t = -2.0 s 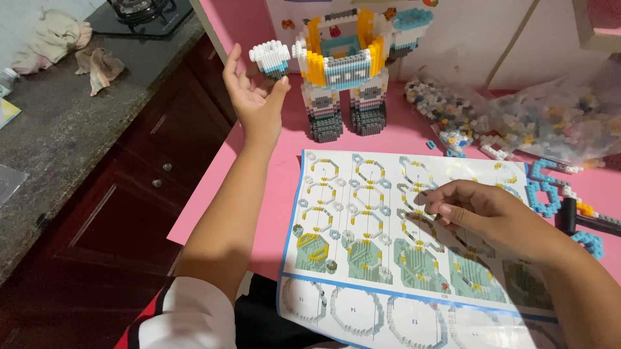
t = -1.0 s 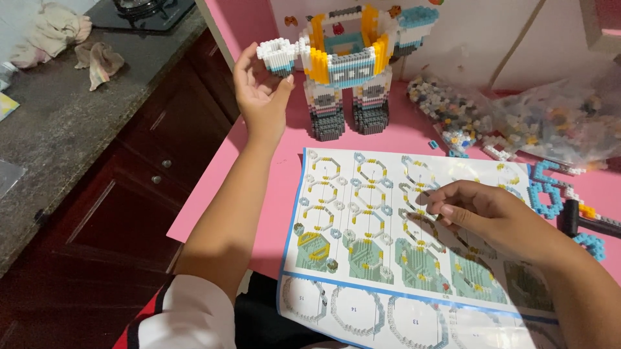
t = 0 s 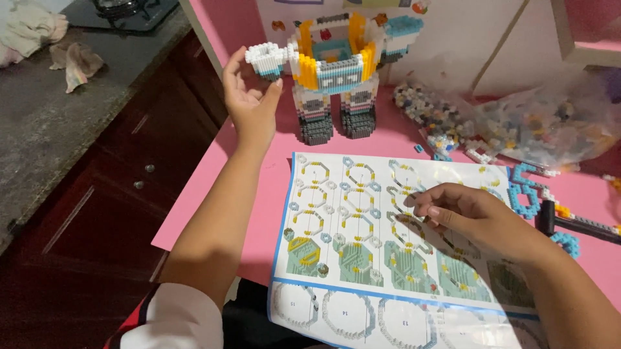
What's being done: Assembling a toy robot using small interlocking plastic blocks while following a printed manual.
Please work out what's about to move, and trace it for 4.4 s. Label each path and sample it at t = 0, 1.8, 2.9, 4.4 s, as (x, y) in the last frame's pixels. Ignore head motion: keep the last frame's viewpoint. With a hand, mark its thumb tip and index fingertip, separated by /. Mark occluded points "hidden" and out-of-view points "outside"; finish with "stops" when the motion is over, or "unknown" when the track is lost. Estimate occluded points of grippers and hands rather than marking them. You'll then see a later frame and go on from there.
white, blue and grey block robot arm piece: (266, 60) (224, 87) (531, 159) (579, 148)
printed instruction sheet with blue border: (400, 252) (400, 252) (400, 252) (376, 280)
left hand: (277, 83)/(245, 52) (246, 70)/(197, 65) (396, 183)/(401, 157) (339, 342)/(359, 308)
right hand: (430, 209)/(420, 216) (433, 215)/(424, 218) (524, 169)/(525, 153) (602, 152)/(558, 137)

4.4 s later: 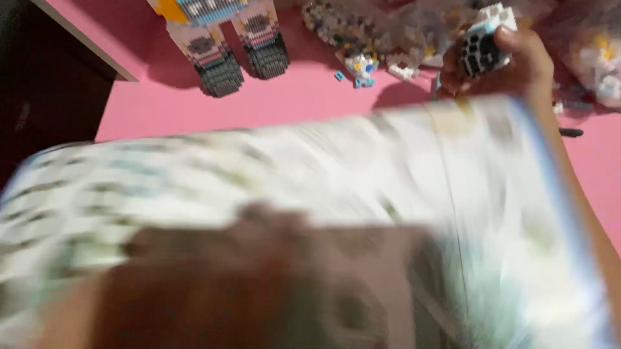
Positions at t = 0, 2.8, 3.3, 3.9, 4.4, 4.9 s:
white, blue and grey block robot arm piece: (487, 42) hidden hidden (506, 185) (490, 147) (485, 131)
printed instruction sheet with blue border: (310, 228) (307, 243) (314, 240) (319, 233) (317, 249) (249, 174)
left hand: (272, 300)/(283, 264) (273, 316)/(330, 281) (283, 307)/(332, 286) (291, 313)/(334, 288) (288, 347)/(317, 322) (141, 66)/(131, 69)

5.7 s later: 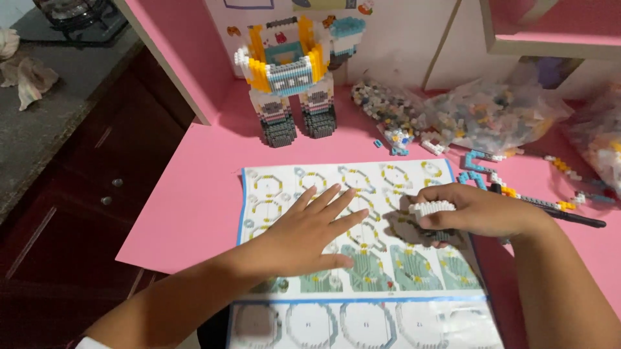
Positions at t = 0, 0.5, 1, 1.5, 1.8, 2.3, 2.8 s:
white, blue and grey block robot arm piece: (433, 214) (430, 211) (416, 211) (405, 215) (405, 212) (392, 202) (371, 203)
printed instruction sheet with blue border: (357, 260) (364, 246) stops
left hand: (351, 263)/(366, 212) (359, 234)/(368, 200) (359, 227)/(369, 212) (357, 230)/(368, 212) (357, 229)/(369, 211) (357, 229)/(374, 181) (357, 226)/(376, 180)
right hand: (422, 222)/(409, 219) (421, 230)/(412, 211) (406, 231)/(399, 204) (400, 235)/(394, 196) (402, 231)/(390, 198) (388, 220)/(386, 191) (370, 215)/(365, 184)

